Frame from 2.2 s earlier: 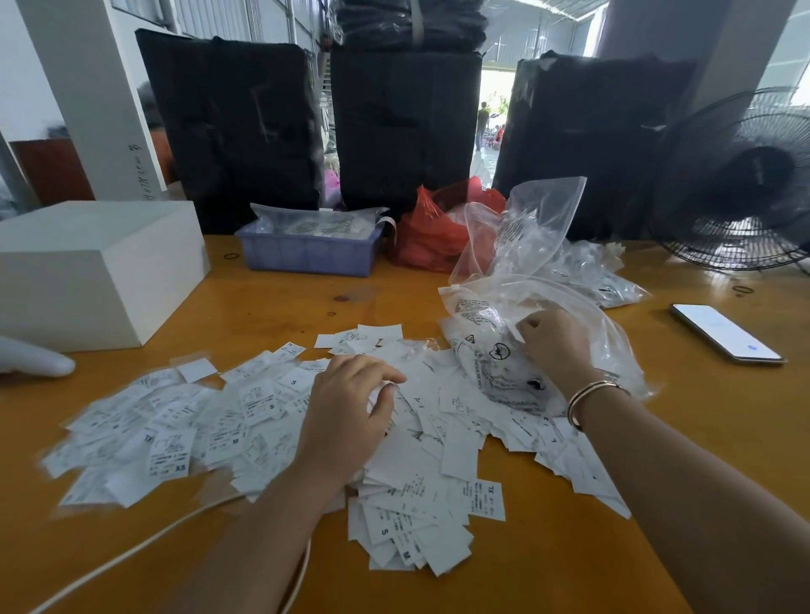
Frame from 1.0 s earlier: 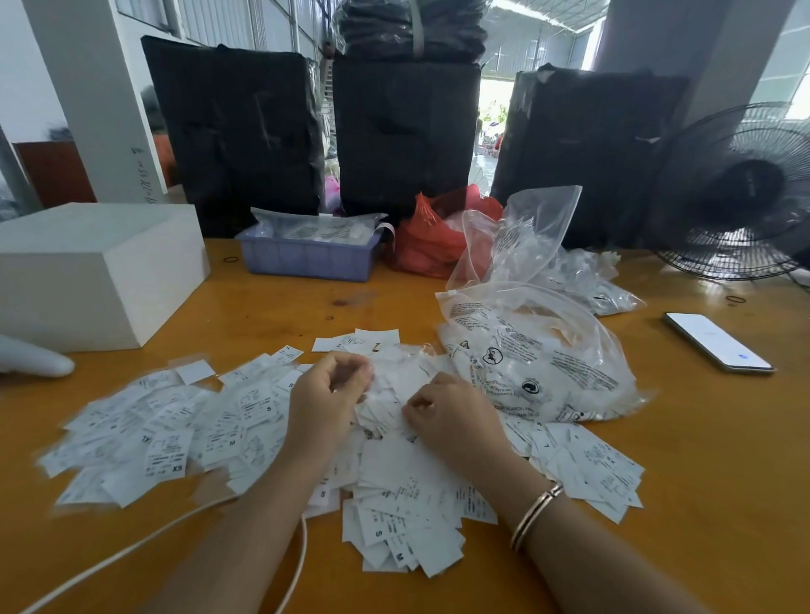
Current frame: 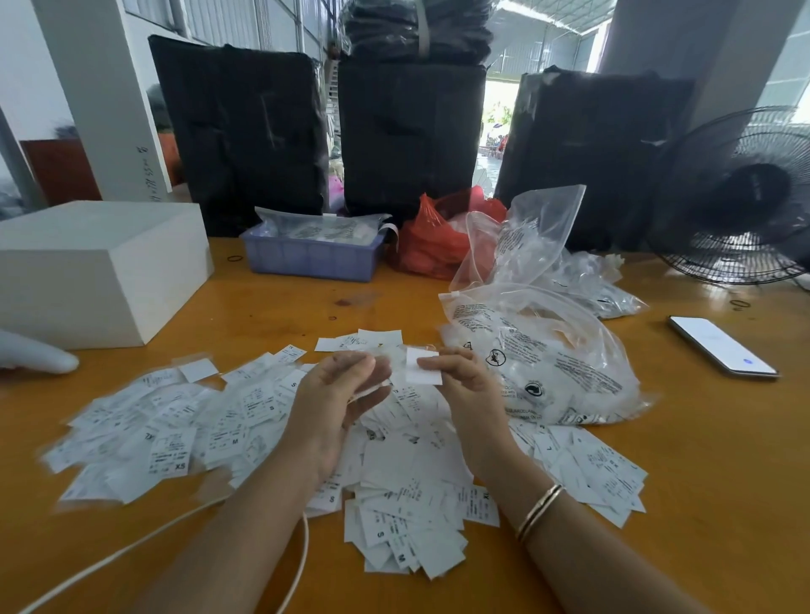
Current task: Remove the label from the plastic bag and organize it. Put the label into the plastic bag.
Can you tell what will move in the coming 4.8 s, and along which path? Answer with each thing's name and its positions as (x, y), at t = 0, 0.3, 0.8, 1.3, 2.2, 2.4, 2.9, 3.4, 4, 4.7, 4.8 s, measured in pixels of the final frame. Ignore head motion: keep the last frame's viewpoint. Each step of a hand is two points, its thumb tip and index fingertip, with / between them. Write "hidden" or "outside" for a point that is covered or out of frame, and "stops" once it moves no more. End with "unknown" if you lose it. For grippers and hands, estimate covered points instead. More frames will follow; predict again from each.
small clear plastic sleeve: (382, 367) (365, 372) (385, 372) (394, 372) (402, 373) (402, 371) (403, 375) (405, 379) (408, 370) (406, 383) (406, 382)
white printed label: (423, 366) (426, 354) (425, 368) (419, 373) (436, 374) (423, 365) (429, 366) (440, 362) (432, 367) (414, 383) (412, 382)
left hand: (373, 360)/(376, 357) (383, 376)/(378, 355) (396, 383)/(391, 357) (395, 374)/(393, 356) (378, 359)/(393, 365) (384, 365)/(393, 368) (390, 368)/(394, 369) (397, 379)/(397, 371) (401, 380)/(398, 363) (396, 375)/(398, 369) (397, 372)/(399, 367)
right hand: (422, 371)/(415, 364) (437, 368)/(422, 349) (425, 371)/(428, 368) (413, 378)/(410, 374) (441, 374)/(423, 366) (425, 364)/(419, 359) (426, 370)/(430, 357) (423, 373)/(431, 359) (413, 372)/(426, 368) (409, 380)/(410, 402) (413, 379)/(421, 406)

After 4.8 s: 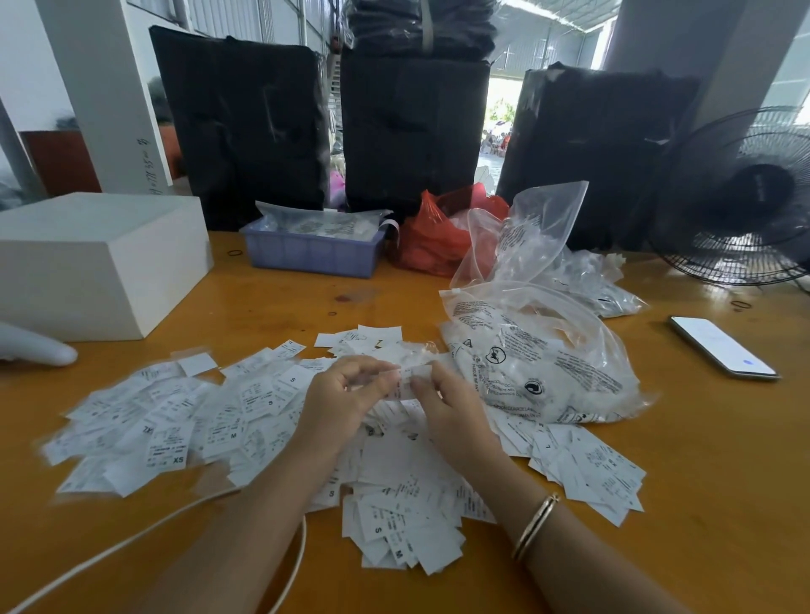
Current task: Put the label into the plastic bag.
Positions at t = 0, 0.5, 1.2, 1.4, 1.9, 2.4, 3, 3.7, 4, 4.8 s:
small clear plastic sleeve: (405, 379) (394, 364) (336, 368) hidden hidden hidden hidden hidden hidden hidden
white printed label: (411, 379) (396, 361) (336, 368) hidden hidden hidden hidden hidden hidden hidden
small clear plastic sleeve: hidden hidden hidden hidden hidden (522, 316) (394, 368) (389, 366) (392, 365) (396, 371)
white printed label: hidden hidden hidden hidden hidden hidden hidden (403, 392) (417, 363) (431, 348)
left hand: (396, 368)/(399, 363) (388, 373)/(384, 350) (341, 355)/(335, 343) (317, 371)/(305, 344) (390, 396)/(404, 388) (393, 395)/(407, 388) (382, 363)/(383, 368) (373, 353)/(378, 359) (382, 358)/(376, 363) (390, 363)/(401, 377)
right hand: (412, 375)/(420, 402) (406, 378)/(401, 343) (428, 364)/(414, 340) (492, 323)/(476, 309) (507, 344)/(514, 354) (515, 299)/(511, 308) (412, 364)/(399, 369) (404, 380)/(402, 383) (427, 358)/(422, 365) (430, 362)/(424, 344)

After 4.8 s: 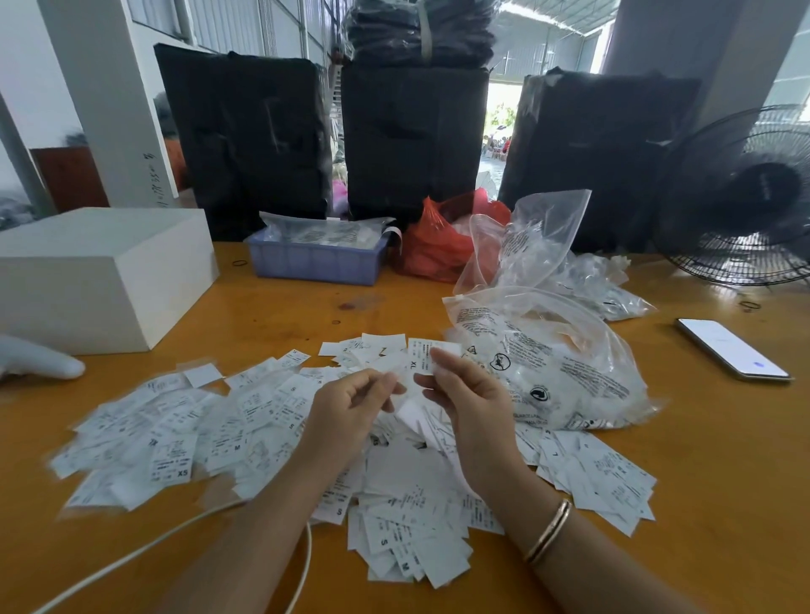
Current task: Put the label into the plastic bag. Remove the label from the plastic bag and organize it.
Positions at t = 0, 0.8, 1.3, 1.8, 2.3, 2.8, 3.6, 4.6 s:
small clear plastic sleeve: (400, 380) (400, 376) (413, 388) (414, 387) (413, 381) (388, 379) (302, 377) hidden
white printed label: (434, 356) (427, 371) (424, 388) (423, 385) (417, 379) (388, 379) (302, 377) hidden
left hand: (394, 372)/(405, 386) (394, 375)/(402, 389) (402, 382)/(405, 392) (404, 383)/(398, 377) (399, 383)/(396, 376) (391, 374)/(386, 363) (306, 368)/(298, 348) (394, 389)/(406, 377)
right hand: (434, 370)/(427, 352) (423, 383)/(430, 348) (431, 393)/(418, 354) (433, 391)/(416, 355) (431, 380)/(425, 360) (404, 394)/(389, 364) (528, 319)/(511, 301) (498, 310)/(491, 309)

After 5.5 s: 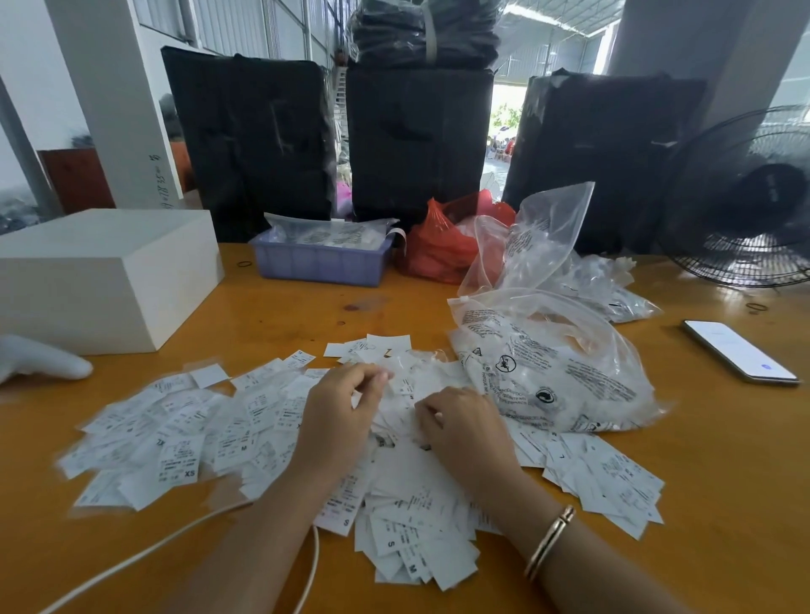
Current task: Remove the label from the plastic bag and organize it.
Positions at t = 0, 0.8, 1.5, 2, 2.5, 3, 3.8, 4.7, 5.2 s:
small clear plastic sleeve: (395, 379) (407, 380) (405, 379) (406, 370) (402, 374) (404, 371) (405, 382) (415, 375) (417, 375)
white printed label: hidden (442, 382) (434, 373) (448, 365) (436, 373) (442, 368) (429, 377) (446, 367) (445, 369)
left hand: (381, 373)/(393, 371) (403, 394)/(407, 368) (417, 400)/(415, 376) (414, 401)/(419, 377) (410, 396)/(410, 372) (411, 398)/(414, 372) (411, 400)/(409, 373) (409, 388)/(417, 376) (414, 394)/(417, 374)
right hand: (419, 398)/(419, 410) (443, 384)/(447, 369) (430, 370)/(431, 384) (441, 371)/(439, 368) (432, 371)/(424, 381) (439, 369)/(432, 378) (427, 378)/(439, 405) (444, 371)/(443, 388) (445, 374)/(436, 380)

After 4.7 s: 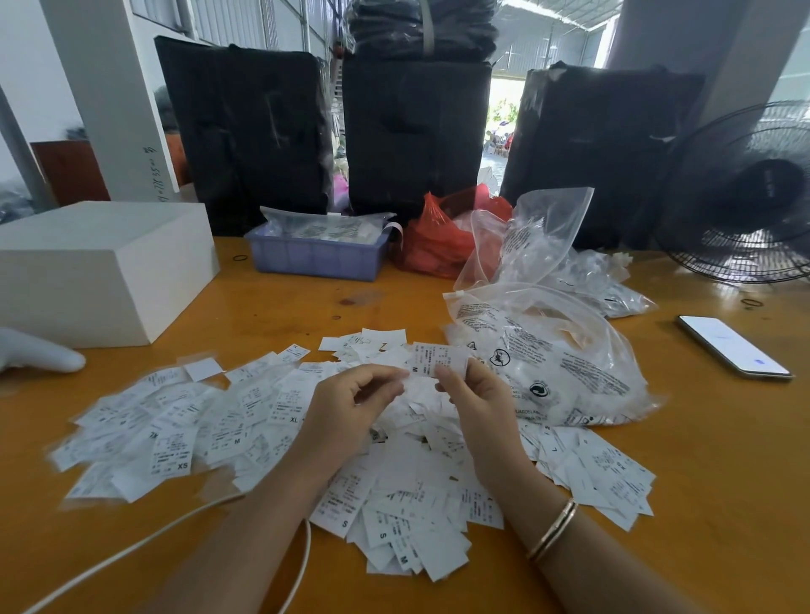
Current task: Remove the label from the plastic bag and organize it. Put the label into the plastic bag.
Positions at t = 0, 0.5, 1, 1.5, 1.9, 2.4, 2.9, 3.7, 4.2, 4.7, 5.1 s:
small clear plastic sleeve: (409, 368) (410, 369) (417, 386) (388, 383) (329, 367) hidden hidden hidden hidden hidden hidden
white printed label: (439, 361) (438, 362) (427, 385) (390, 385) (329, 367) hidden hidden hidden hidden hidden hidden
small clear plastic sleeve: hidden hidden hidden hidden hidden hidden hidden (530, 322) (502, 301) (390, 371) (371, 366)
left hand: (403, 381)/(411, 369) (407, 388)/(410, 367) (405, 390)/(407, 380) (390, 372)/(388, 360) (328, 352)/(325, 337) (363, 383)/(380, 378) (390, 401)/(409, 400) (386, 399)/(407, 398) (383, 381)/(402, 369) (379, 366)/(378, 373) (367, 356)/(361, 361)
right hand: (438, 365)/(437, 382) (438, 368)/(429, 374) (425, 391)/(447, 410) (399, 397)/(386, 385) (437, 371)/(420, 355) (518, 337)/(529, 338) (524, 340)/(525, 358) (529, 323)/(530, 335) (515, 287)/(510, 290) (401, 372)/(400, 376) (398, 391)/(402, 400)

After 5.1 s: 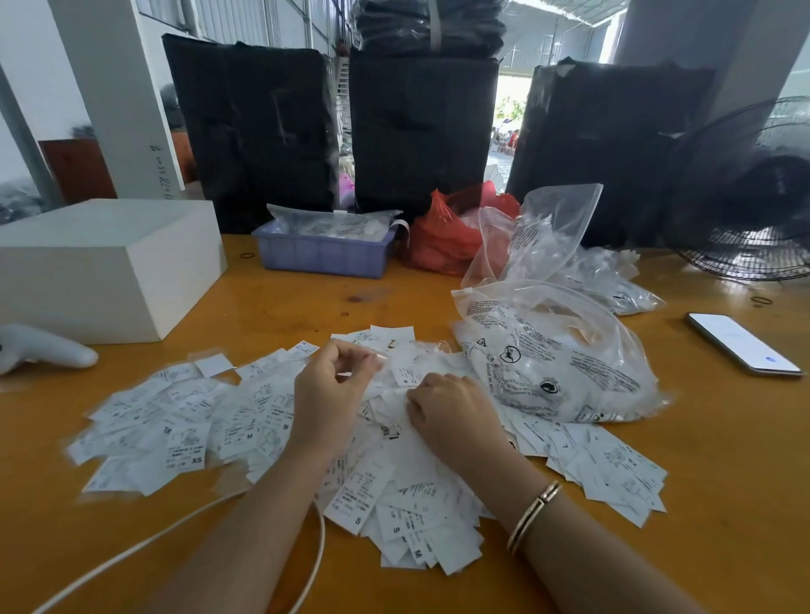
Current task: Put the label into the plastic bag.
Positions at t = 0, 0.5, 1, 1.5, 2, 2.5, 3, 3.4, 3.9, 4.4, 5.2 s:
small clear plastic sleeve: (382, 362) (384, 363) (391, 365) (402, 369) (406, 361) (402, 364) (400, 362) (401, 363) (407, 366) stops
white printed label: hidden (402, 404) (466, 372) (440, 360) (453, 362) (440, 365) (442, 363) (440, 365) (436, 369) (458, 357) (459, 361)
left hand: (378, 352)/(372, 357) (376, 352)/(378, 354) (380, 352)/(388, 355) (390, 358)/(404, 363) (410, 382)/(411, 382) (416, 384)/(409, 383) (416, 384)/(409, 379) (416, 383)/(407, 376) (416, 377)/(404, 374) (407, 370)/(408, 372) (413, 372)/(413, 379)
right hand: (408, 387)/(412, 396) (404, 400)/(406, 391) (476, 363)/(460, 366) (463, 351)/(452, 359) (444, 359)/(450, 348) (439, 361)/(441, 353) (441, 358)/(441, 350) (439, 361)/(440, 354) (434, 366)/(436, 358) (439, 362)/(441, 355) (443, 363)/(441, 356)

